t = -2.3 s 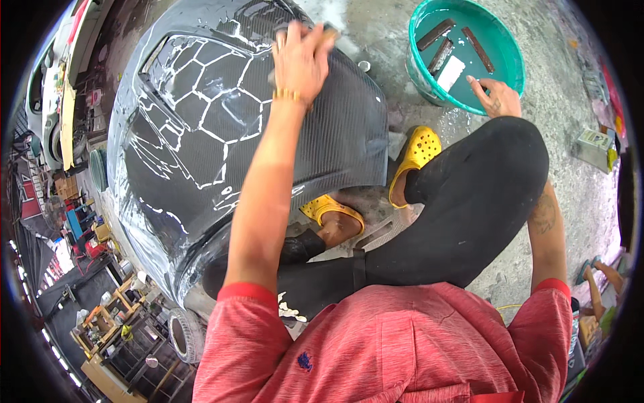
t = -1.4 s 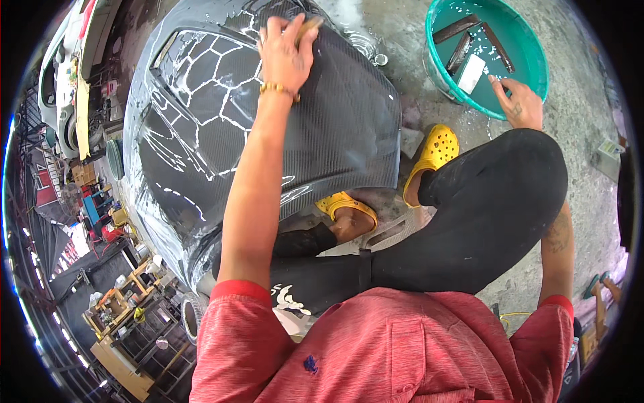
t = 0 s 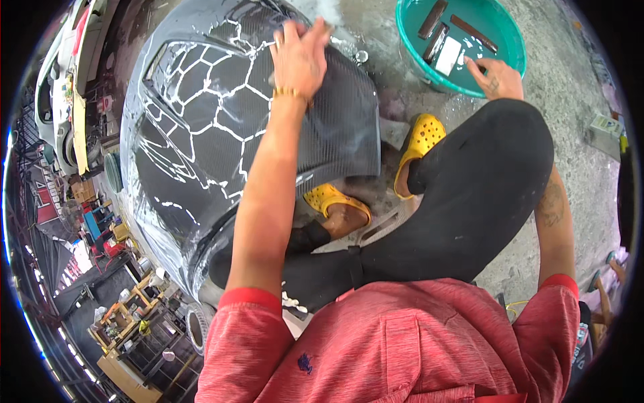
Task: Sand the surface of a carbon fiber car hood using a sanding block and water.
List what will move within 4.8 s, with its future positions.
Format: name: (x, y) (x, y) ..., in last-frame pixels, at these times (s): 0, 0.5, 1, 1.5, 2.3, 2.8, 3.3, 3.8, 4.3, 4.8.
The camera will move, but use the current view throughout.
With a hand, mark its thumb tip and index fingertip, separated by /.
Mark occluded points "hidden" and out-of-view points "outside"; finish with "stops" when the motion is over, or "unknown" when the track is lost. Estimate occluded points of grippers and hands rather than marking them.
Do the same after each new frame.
wooden sanding block: (306, 48) (320, 57) (350, 81) (366, 134) (385, 54) (355, 98) (368, 66) (333, 75) (317, 86) (308, 83)
dark sandpaper sheet: hidden hidden hidden (364, 134) (352, 101) (343, 80) (354, 49) (322, 55) (331, 20) (326, 23)
left hand: (331, 53)/(333, 33) (351, 54)/(354, 31) (375, 93)/(386, 69) (385, 135)/(399, 110) (402, 58)/(407, 36) (322, 72)/(345, 62) (333, 47)/(352, 38) (313, 77)/(318, 63) (307, 106)/(304, 102) (306, 100)/(304, 92)
right hand: (470, 63)/(482, 74) (468, 60)/(482, 72) (468, 60)/(480, 72) (472, 61)/(484, 73) (470, 59)/(483, 63) (480, 33)/(489, 42) (360, 58)/(373, 49) (327, 64)/(332, 43) (328, 26)/(335, 16) (328, 28)/(334, 18)

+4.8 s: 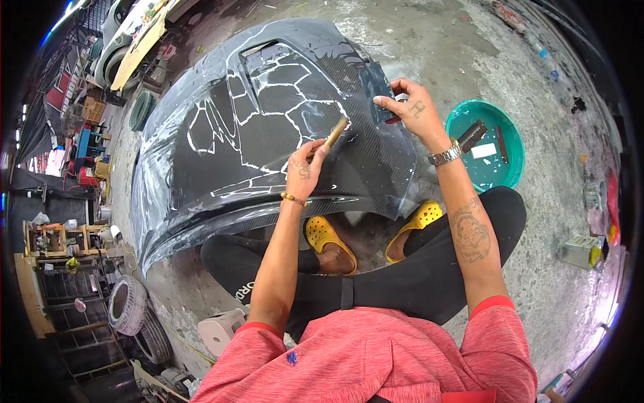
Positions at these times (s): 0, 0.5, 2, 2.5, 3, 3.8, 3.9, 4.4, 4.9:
wooden sanding block: (333, 136) (330, 150) (304, 164) (303, 159) (316, 154) (337, 150) (339, 152) (340, 156) (341, 163)
dark sandpaper sheet: (377, 93) (381, 92) (379, 98) (377, 101) (382, 98) (339, 147) (339, 149) (338, 145) (340, 152)
left hand: (324, 149)/(325, 142) (316, 149)/(328, 149) (277, 139)/(301, 132) (283, 141)/(307, 121) (294, 140)/(310, 128) (329, 139)/(331, 126) (330, 142)/(331, 128) (313, 138)/(335, 130) (322, 146)/(337, 138)
right hand: (377, 98)/(386, 92) (379, 97)/(386, 93) (378, 106)/(388, 100) (377, 106)/(384, 101) (385, 104)/(392, 98) (347, 140)/(352, 142) (349, 131)/(352, 138) (349, 126)/(351, 132) (350, 134)/(352, 139)

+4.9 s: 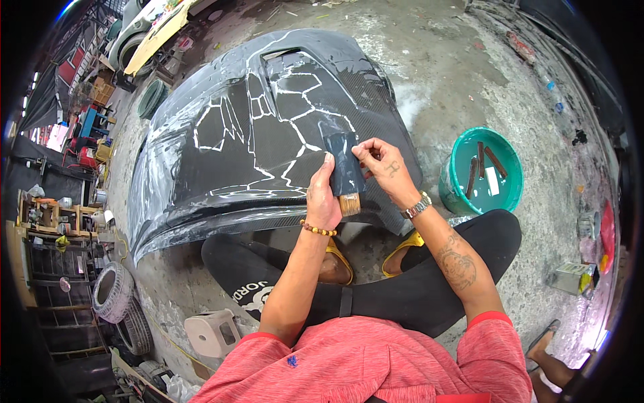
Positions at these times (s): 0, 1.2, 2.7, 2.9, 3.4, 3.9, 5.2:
wooden sanding block: (344, 175) (319, 164) (309, 168) (307, 170) (311, 171) (281, 130) (302, 176)
dark sandpaper sheet: (344, 164) (320, 160) (314, 163) (312, 163) (314, 166) (285, 125) (306, 173)
left hand: (326, 157)/(343, 150) (330, 157)/(332, 139) (327, 165)/(332, 149) (331, 164)/(332, 148) (332, 163)/(337, 148) (310, 121)/(311, 110) (319, 169)/(327, 150)
right hand: (355, 148)/(357, 152) (386, 148)/(390, 164) (365, 137)/(379, 158) (365, 136)/(378, 160) (369, 141)/(385, 160) (365, 136)/(382, 152) (401, 162)/(412, 190)

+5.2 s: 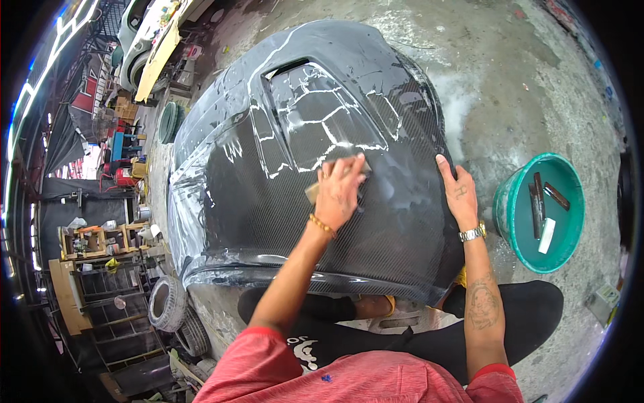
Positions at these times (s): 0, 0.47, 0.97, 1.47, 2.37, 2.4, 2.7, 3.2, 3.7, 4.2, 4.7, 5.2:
wooden sanding block: (336, 180) (340, 194) (353, 214) (354, 214) (371, 200) (367, 193) (353, 182) (374, 197) (373, 193) (381, 175) (371, 151) (379, 161)
dark sandpaper sheet: (340, 176) (344, 190) (358, 210) (358, 209) (376, 195) (371, 188) (356, 177) (380, 191) (378, 188) (386, 171) (374, 146) (383, 156)
left hand: (354, 170)/(360, 148) (356, 182)/(363, 159) (369, 202)/(376, 177) (373, 195)/(377, 172) (382, 177)/(387, 159) (381, 174)/(387, 156) (372, 166)/(372, 145) (394, 173)/(394, 151) (396, 180)/(403, 159) (395, 169)/(402, 153) (394, 150)/(404, 133) (406, 164)/(415, 144)
right hand: (441, 155)/(456, 182) (443, 153)/(454, 179) (437, 146)/(452, 174) (437, 140)/(450, 167) (415, 130)/(431, 146) (416, 129)/(431, 147) (412, 127)/(424, 148) (416, 133)/(415, 147) (415, 132)/(410, 141) (410, 132)/(404, 141) (406, 131)/(401, 136) (398, 123)/(397, 126)

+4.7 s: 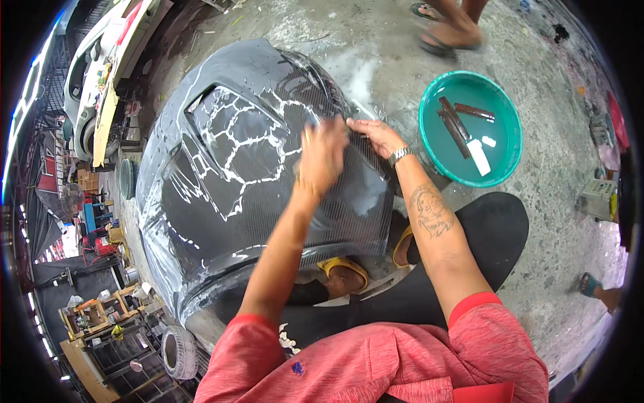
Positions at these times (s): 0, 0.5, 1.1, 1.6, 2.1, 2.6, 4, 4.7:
wooden sanding block: (320, 149) (329, 155) (347, 204) (358, 238) (355, 212) (347, 204) (304, 169) (305, 186)
dark sandpaper sheet: (322, 144) (332, 150) (350, 200) (361, 235) (358, 208) (350, 200) (307, 163) (307, 179)
left hand: (341, 142)/(344, 123) (355, 150)/(356, 129) (371, 202)/(375, 184) (381, 224)/(388, 203) (373, 196)/(373, 174) (366, 187)/(366, 163) (314, 160)/(305, 151) (315, 174)/(305, 163)
right hand: (349, 122)/(347, 128) (339, 117)/(341, 121) (336, 118)/(343, 122) (346, 118)/(353, 121) (367, 119)/(371, 141) (376, 129)/(372, 139) (466, 86)/(469, 74) (480, 139)/(478, 134)

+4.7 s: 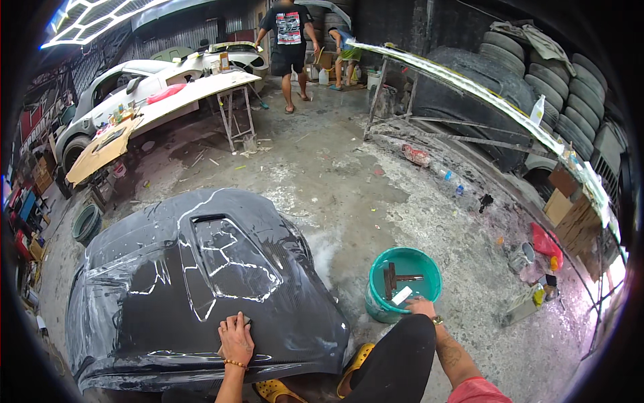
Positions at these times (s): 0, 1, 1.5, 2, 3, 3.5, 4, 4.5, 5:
wooden sanding block: (235, 334) (246, 327) (271, 298) (273, 266) (239, 315) (232, 338) (233, 337) (276, 277) (212, 273)
dark sandpaper sheet: (238, 328) (248, 320) (273, 294) (273, 264) hidden hidden (232, 331) (268, 267) (212, 268)
left hand: (248, 327)/(240, 314) (256, 318)/(249, 306) (282, 291)/(276, 280) (286, 267)/(286, 253) (250, 309)/(247, 296) (242, 326)/(231, 317) (242, 327)/(231, 319) (253, 256)/(259, 257) (222, 267)/(217, 260)
right hand: (407, 314)/(405, 310) (405, 296)/(414, 281) (434, 296)/(440, 281) (442, 338)/(447, 327) (430, 296)/(432, 291) (377, 266)/(374, 272) (377, 268)/(375, 272) (278, 240)/(279, 251) (280, 293)/(295, 275)

